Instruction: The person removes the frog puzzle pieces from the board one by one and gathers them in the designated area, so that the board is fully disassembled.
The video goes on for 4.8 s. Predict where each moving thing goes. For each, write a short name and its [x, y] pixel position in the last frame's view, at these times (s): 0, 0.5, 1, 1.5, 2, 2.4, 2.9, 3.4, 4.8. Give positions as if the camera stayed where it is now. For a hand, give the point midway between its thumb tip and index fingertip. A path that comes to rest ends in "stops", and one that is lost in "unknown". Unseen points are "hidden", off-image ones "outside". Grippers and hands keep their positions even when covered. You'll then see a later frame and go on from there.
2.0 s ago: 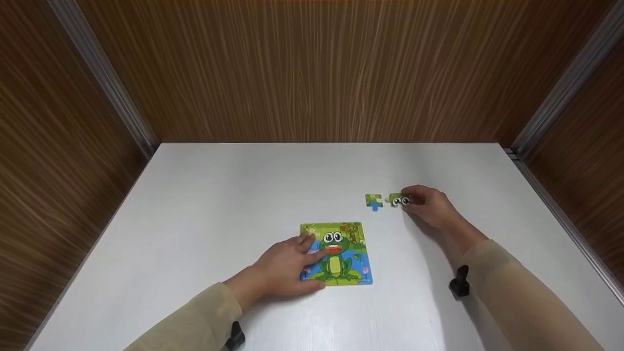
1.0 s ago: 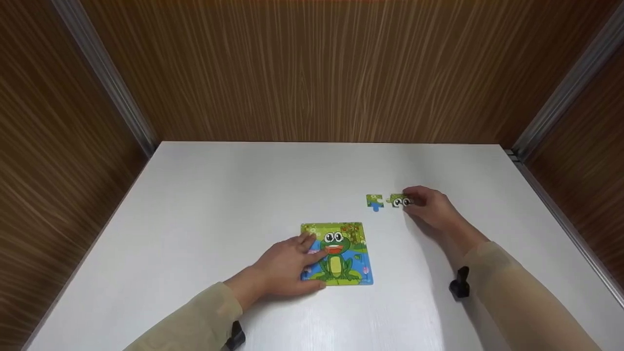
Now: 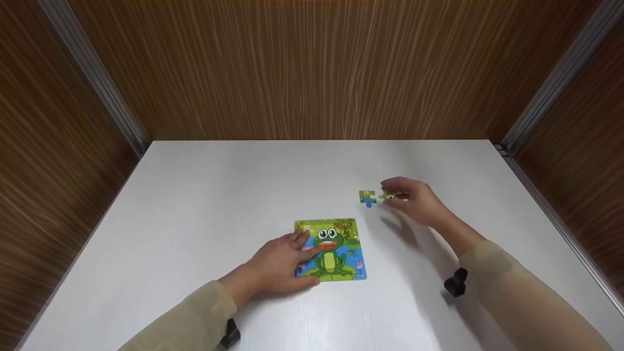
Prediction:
right hand: [388, 192] [356, 216] [346, 231] [346, 236] stops

